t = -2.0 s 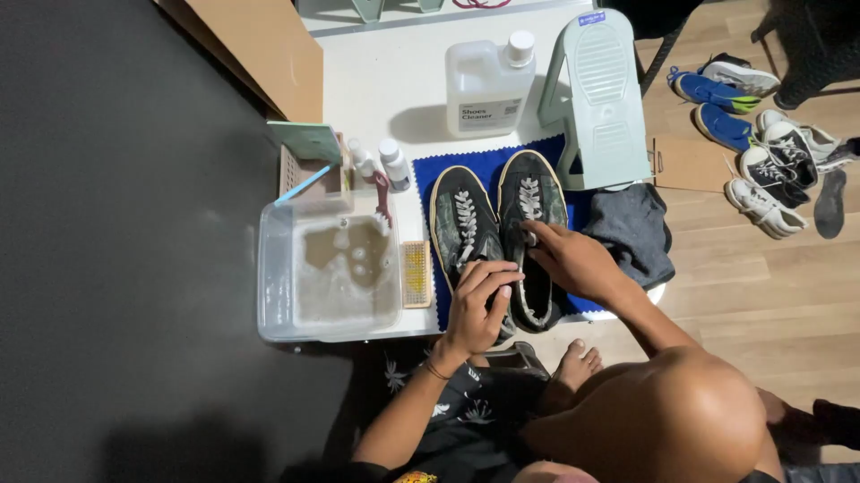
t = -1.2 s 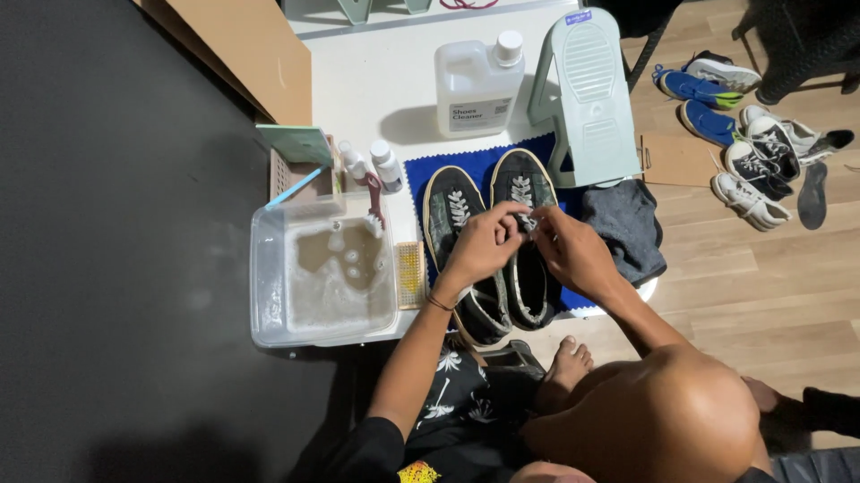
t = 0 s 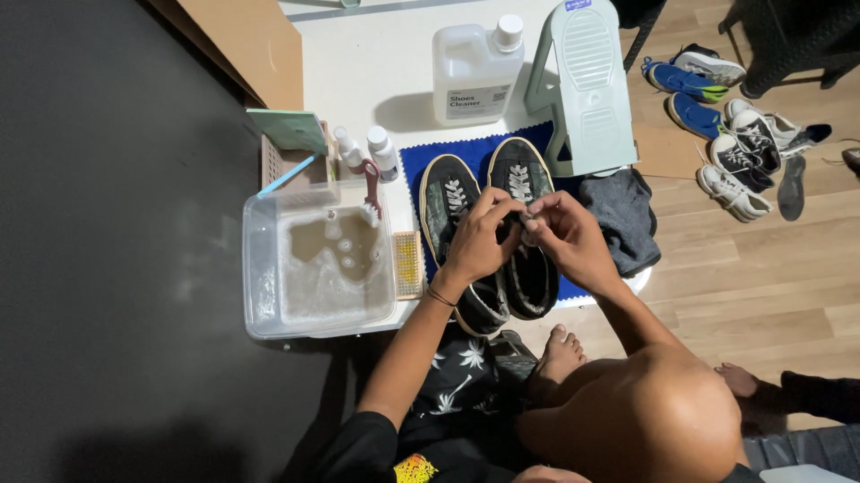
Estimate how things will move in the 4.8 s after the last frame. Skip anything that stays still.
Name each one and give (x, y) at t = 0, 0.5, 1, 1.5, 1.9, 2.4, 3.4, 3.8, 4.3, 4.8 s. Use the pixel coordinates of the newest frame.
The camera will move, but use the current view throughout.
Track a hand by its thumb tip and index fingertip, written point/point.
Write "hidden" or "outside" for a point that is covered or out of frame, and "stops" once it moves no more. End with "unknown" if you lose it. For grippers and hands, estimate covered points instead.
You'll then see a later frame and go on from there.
white shoelace: (521, 199) (518, 206) (521, 214) (520, 230) (521, 202) (531, 209) (526, 190) (519, 187) stops
left hand: (517, 224)/(526, 212) (492, 197)/(498, 211) (489, 213)/(487, 182) (361, 369)/(364, 304) (511, 245)/(504, 205) (508, 232)/(517, 204) (506, 219)/(516, 216) stops
right hand: (528, 225)/(528, 207) (545, 209)/(548, 191) (535, 247)/(544, 227) (536, 235)/(536, 215) (544, 224)/(534, 200) (578, 220)/(579, 185) (528, 214)/(536, 214) (531, 219)/(531, 206) (536, 218)/(528, 202) (528, 220)/(531, 216)

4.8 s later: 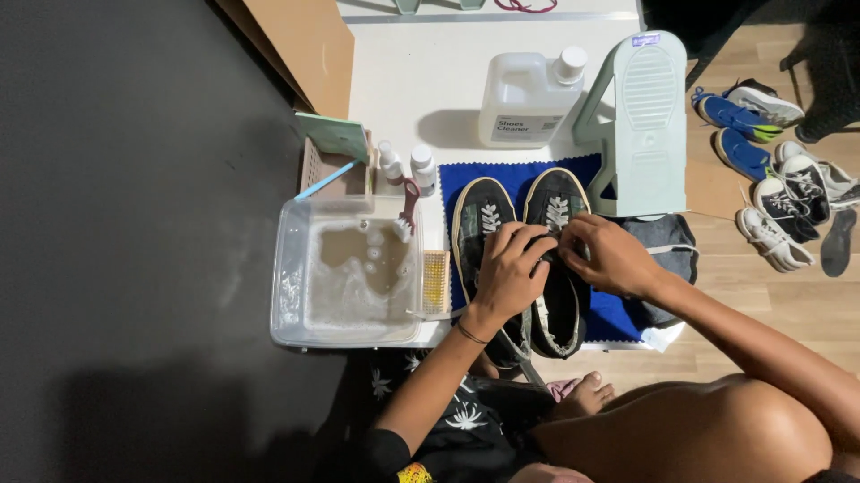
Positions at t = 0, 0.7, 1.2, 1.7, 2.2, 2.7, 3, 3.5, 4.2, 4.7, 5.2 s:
right hand: (568, 254)/(571, 250) (571, 249)/(575, 241) (568, 258)/(567, 250) (598, 241)/(593, 230) (565, 255)/(564, 245) (606, 241)/(600, 233) (567, 248)/(561, 240) (613, 248)/(598, 247) (602, 233)/(607, 226) (585, 248)/(589, 242) (578, 248)/(574, 233)

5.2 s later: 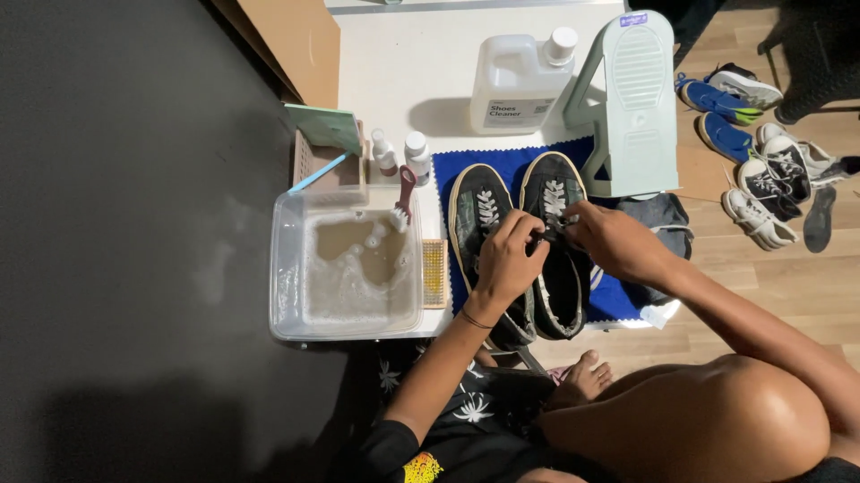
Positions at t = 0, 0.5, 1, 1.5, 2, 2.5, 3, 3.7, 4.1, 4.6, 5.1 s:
white shoelace: (555, 211) (555, 205) (554, 202) (555, 204) (551, 202) (551, 202) (550, 204) (551, 201) (549, 197) (548, 195) (552, 185)
left hand: (538, 238)/(539, 233) (537, 234)/(545, 227) (537, 235)/(541, 227) (536, 236)/(546, 226) (534, 230)/(551, 230) (536, 235)/(545, 227) (529, 226)/(533, 223) (529, 228)/(542, 215) (531, 228)/(548, 218) (543, 229)/(547, 225) (552, 212)/(561, 218)
right hand: (576, 231)/(572, 216) (569, 238)/(563, 231) (566, 232)/(564, 222) (563, 237)/(560, 230) (569, 230)/(564, 225) (566, 229)/(562, 225) (591, 234)/(596, 211) (582, 230)/(589, 221) (565, 227)/(565, 225) (563, 238)/(562, 234) (564, 235)/(578, 237)

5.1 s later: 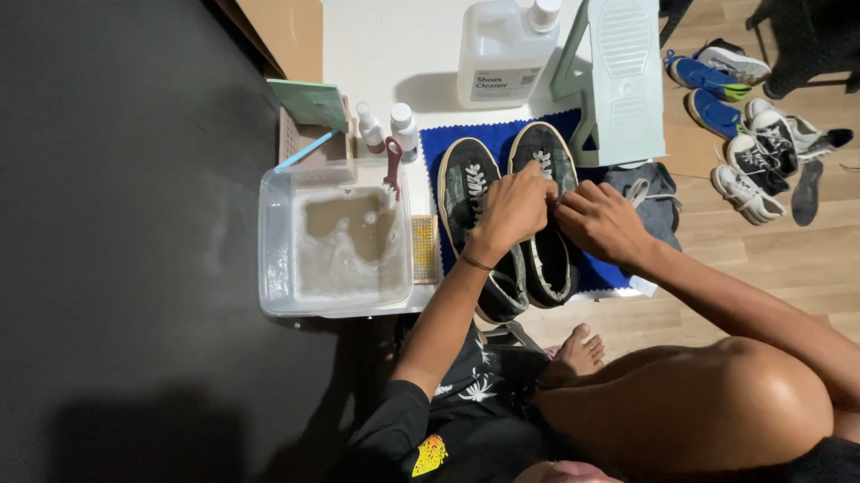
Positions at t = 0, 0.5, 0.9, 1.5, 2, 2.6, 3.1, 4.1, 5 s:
left hand: (542, 194)/(552, 200) (546, 188)/(541, 190) (553, 195)/(550, 193) (562, 191)/(563, 178) (556, 189)/(559, 181) (522, 147)/(537, 129) (551, 188)/(542, 187) (488, 124)/(483, 124) (544, 222)/(539, 199)
right hand: (555, 216)/(569, 218) (557, 213)/(575, 218) (553, 219)/(570, 221) (552, 224)/(564, 223) (552, 223)/(564, 221) (553, 221)/(565, 220) (553, 221)/(563, 219) (555, 222)/(568, 221) (561, 224)/(567, 201)

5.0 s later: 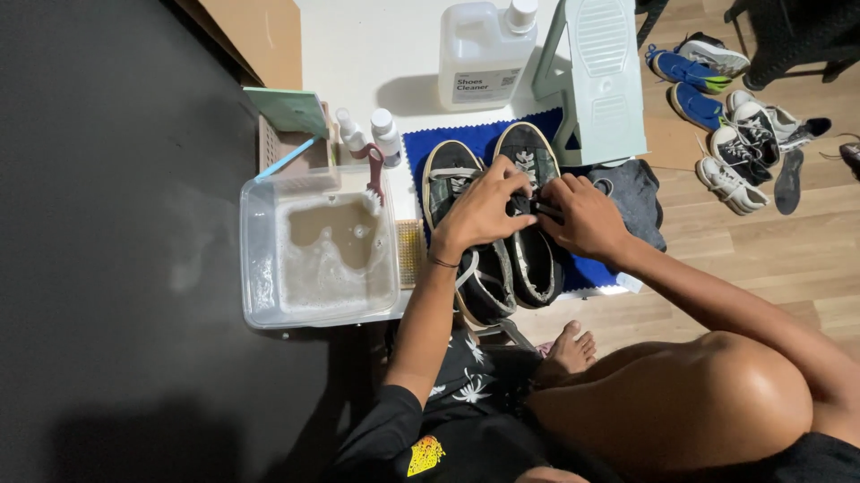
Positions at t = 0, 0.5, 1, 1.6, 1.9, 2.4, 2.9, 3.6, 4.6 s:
left hand: (529, 220)/(523, 197) (520, 208)/(520, 184) (521, 203)/(523, 191) (520, 189)/(519, 191) (505, 171)/(509, 181) (509, 172)/(513, 175) (527, 180)/(526, 181) stops

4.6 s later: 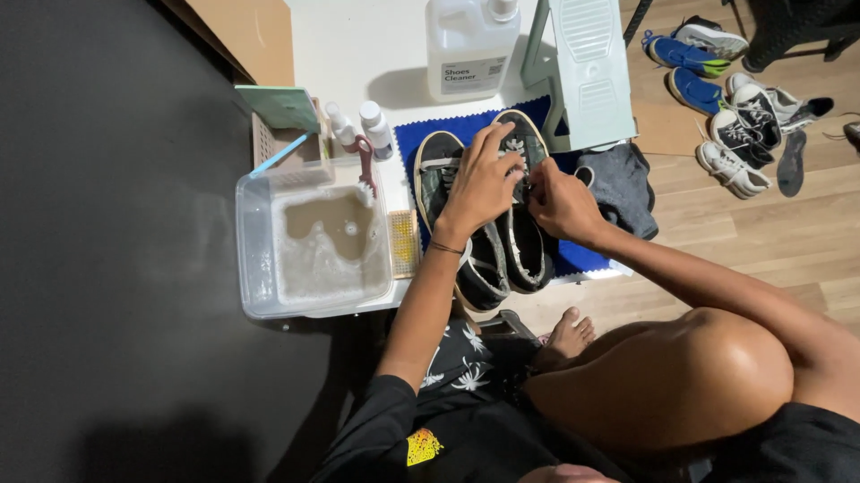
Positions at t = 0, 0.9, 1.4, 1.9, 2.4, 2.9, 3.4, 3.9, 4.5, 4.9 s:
left hand: (522, 171)/(516, 169) (519, 164)/(521, 156) (520, 163)/(508, 169) (500, 142)/(503, 118) (511, 145)/(498, 149) (518, 175)/(520, 166) (452, 133)/(454, 125) (520, 223)/(518, 187) (520, 208)/(514, 177) (517, 198)/(509, 177)
right hand: (538, 201)/(537, 180) (537, 203)/(534, 182) (535, 206)/(535, 185) (534, 205)/(533, 184) (531, 205)/(532, 186) (532, 203)/(534, 184) (533, 200)/(534, 184) (531, 199)/(527, 190) (532, 189)/(525, 177) (526, 188)/(529, 172)

